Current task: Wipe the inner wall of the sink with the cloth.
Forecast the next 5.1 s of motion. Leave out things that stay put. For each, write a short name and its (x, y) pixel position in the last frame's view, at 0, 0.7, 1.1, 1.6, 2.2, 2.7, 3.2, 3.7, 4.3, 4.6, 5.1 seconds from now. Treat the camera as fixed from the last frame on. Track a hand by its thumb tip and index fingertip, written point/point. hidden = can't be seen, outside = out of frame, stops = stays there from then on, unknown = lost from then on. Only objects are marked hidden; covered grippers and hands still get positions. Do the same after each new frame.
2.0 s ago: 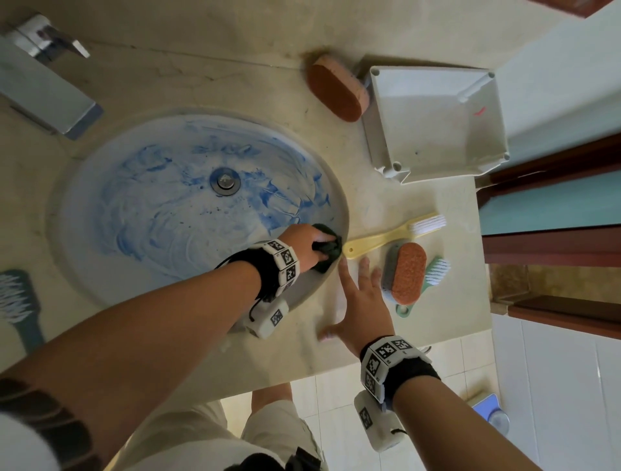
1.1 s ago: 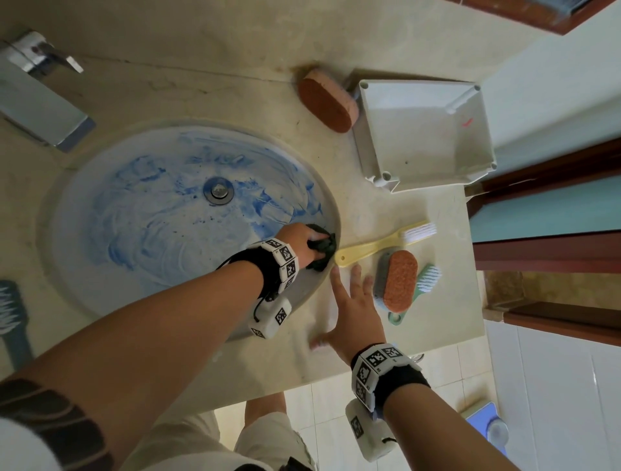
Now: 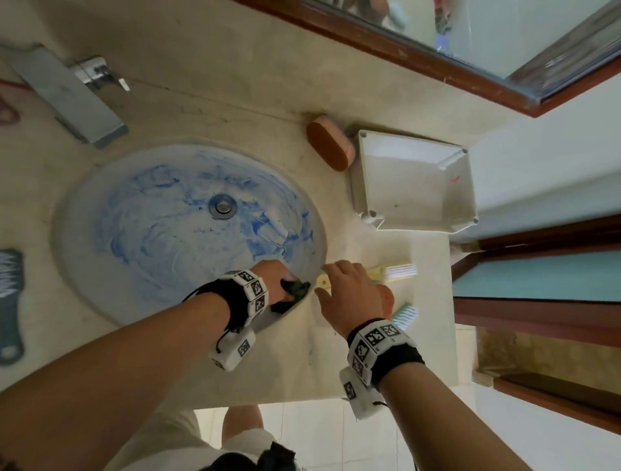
dark green cloth: (292, 292) (307, 274) (310, 266) (312, 256) (314, 248) (313, 253) (314, 257) (314, 234) (310, 223) (296, 200) (301, 206)
yellow brush with white bristles: (371, 276) (383, 288) stops
left hand: (294, 298)/(298, 285) (307, 279)/(313, 260) (312, 271)/(314, 253) (313, 260)/(310, 245) (314, 254)/(312, 235) (313, 254)/(312, 240) (315, 263)/(314, 248) (316, 236)/(309, 226) (316, 224)/(307, 219) (300, 200)/(290, 197) (304, 206)/(294, 203)
right hand: (318, 286)/(322, 266) (311, 293)/(333, 243) (316, 300)/(332, 225) stops

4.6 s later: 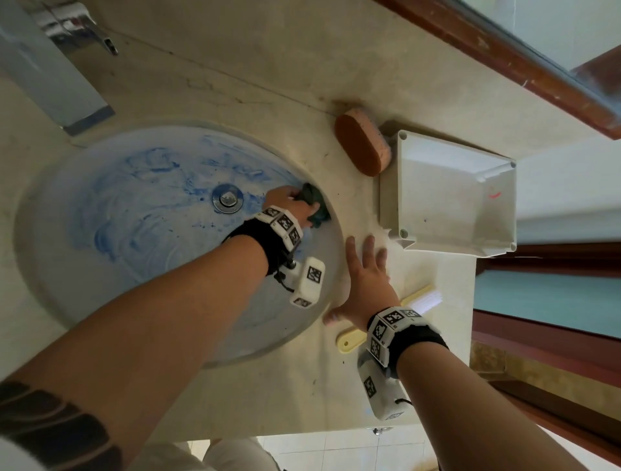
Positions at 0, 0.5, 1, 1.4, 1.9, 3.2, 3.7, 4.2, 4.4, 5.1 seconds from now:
dark green cloth: (313, 203) (319, 211) (313, 204) (292, 180) (287, 177) (240, 260) (273, 217) (288, 182) (259, 163) (269, 168)
left hand: (319, 205)/(307, 198) (322, 212)/(310, 205) (319, 202)/(306, 202) (295, 180)/(283, 180) (290, 175)/(280, 174) (51, 200)/(82, 147) (18, 234)/(61, 118) (2, 237)/(69, 122) (24, 235)/(73, 119) (20, 236)/(71, 117)
right hand: (325, 322)/(352, 235) (325, 322)/(353, 235) (324, 322)/(353, 235) (324, 321)/(353, 235) (326, 320)/(352, 235) (229, 272)/(244, 251) (266, 222)/(284, 216) (279, 185)/(296, 189) (252, 170)/(261, 165) (259, 176)/(267, 168)

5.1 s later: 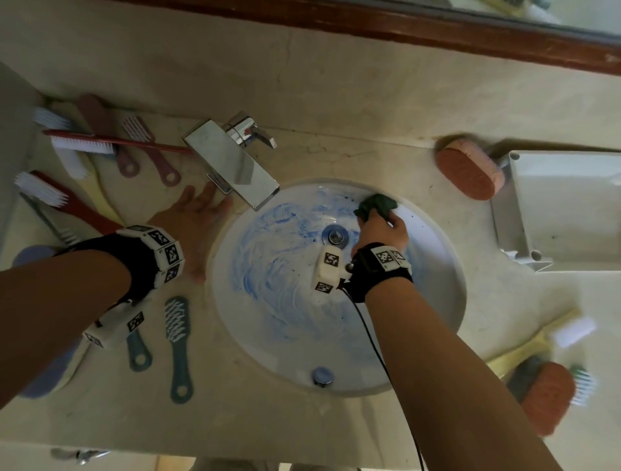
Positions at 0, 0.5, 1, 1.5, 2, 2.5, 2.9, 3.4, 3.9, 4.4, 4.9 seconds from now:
dark green cloth: (376, 207) (342, 201) (316, 195) (311, 196) (323, 193) (334, 196) (290, 207) (296, 201) (384, 199) hidden hidden
right hand: (368, 215)/(375, 207) (337, 207)/(343, 202) (308, 200)/(314, 196) (312, 204)/(316, 198) (324, 203)/(330, 195) (335, 208)/(342, 198) (298, 219)/(299, 207) (299, 211)/(303, 198) (396, 249)/(386, 241) (398, 236)/(399, 227) (407, 277)/(406, 273)

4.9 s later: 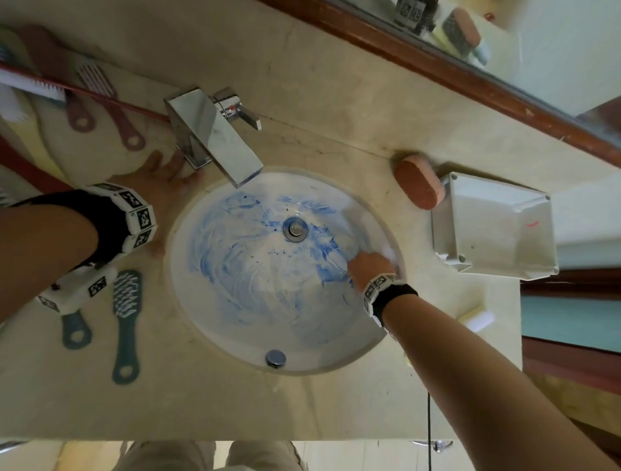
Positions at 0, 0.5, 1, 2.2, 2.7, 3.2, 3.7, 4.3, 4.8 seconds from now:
dark green cloth: hidden hidden (358, 304) (295, 339) (293, 345) (310, 342) (315, 337) (310, 340) (307, 340)
left hand: (162, 262)/(203, 163) (164, 262)/(205, 162) (168, 263)/(204, 163) (163, 260)/(203, 162) (200, 334)/(187, 256) (193, 378)/(167, 291) (193, 379)/(156, 285) stops
right hand: (360, 270)/(358, 267) (358, 287)/(360, 288) (366, 299)/(368, 293) (304, 340)/(286, 323) (295, 351)/(291, 339) (318, 360)/(309, 342) (323, 345)/(317, 331) (323, 342)/(304, 334) (328, 346)/(302, 331)

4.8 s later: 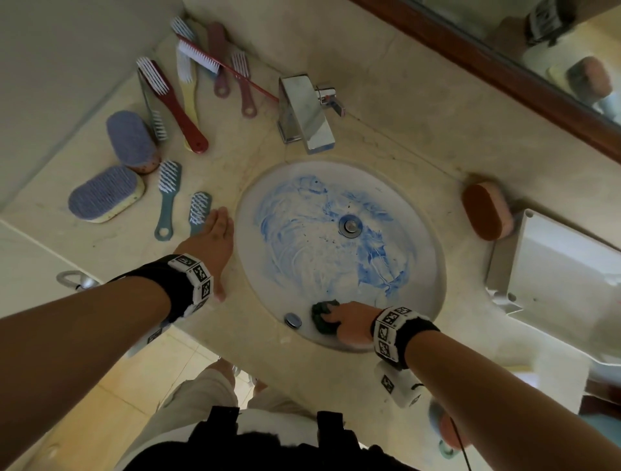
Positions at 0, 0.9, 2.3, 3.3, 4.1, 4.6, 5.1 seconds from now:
dark green cloth: (325, 317) (270, 267) (267, 276) (250, 248) (263, 205) (273, 193) (279, 190)
left hand: (223, 300)/(224, 215) (223, 299)/(226, 218) (222, 298)/(228, 214) (231, 265)/(233, 184) stops
right hand: (342, 328)/(324, 309) (276, 289)/(272, 265) (278, 301)/(268, 270) (256, 280)/(252, 243) (251, 235)/(264, 204) (253, 226)/(274, 192) (260, 220)/(279, 188)

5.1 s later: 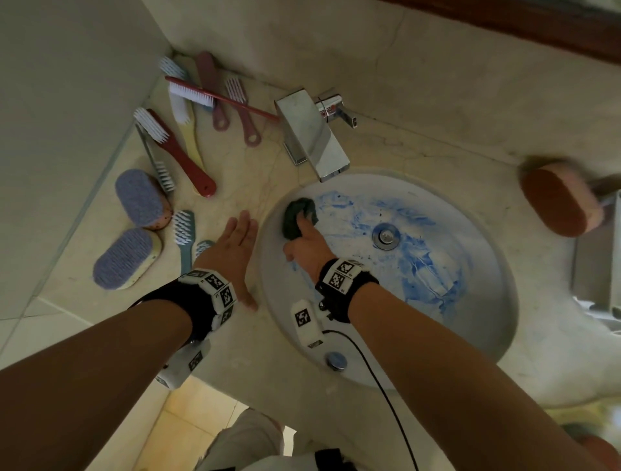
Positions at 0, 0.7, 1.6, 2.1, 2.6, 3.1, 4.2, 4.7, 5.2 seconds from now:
dark green cloth: (299, 217) (279, 232) (339, 193) (324, 194) (301, 211) (293, 246) (296, 269) (290, 270) (295, 258)
right hand: (283, 254)/(299, 213) (268, 271)/(280, 225) (316, 214)/(344, 189) (305, 220)/(329, 188) (285, 240)/(304, 203) (289, 286)/(288, 244) (301, 313)/(290, 267) (297, 290)/(289, 262) (291, 300)/(290, 258)

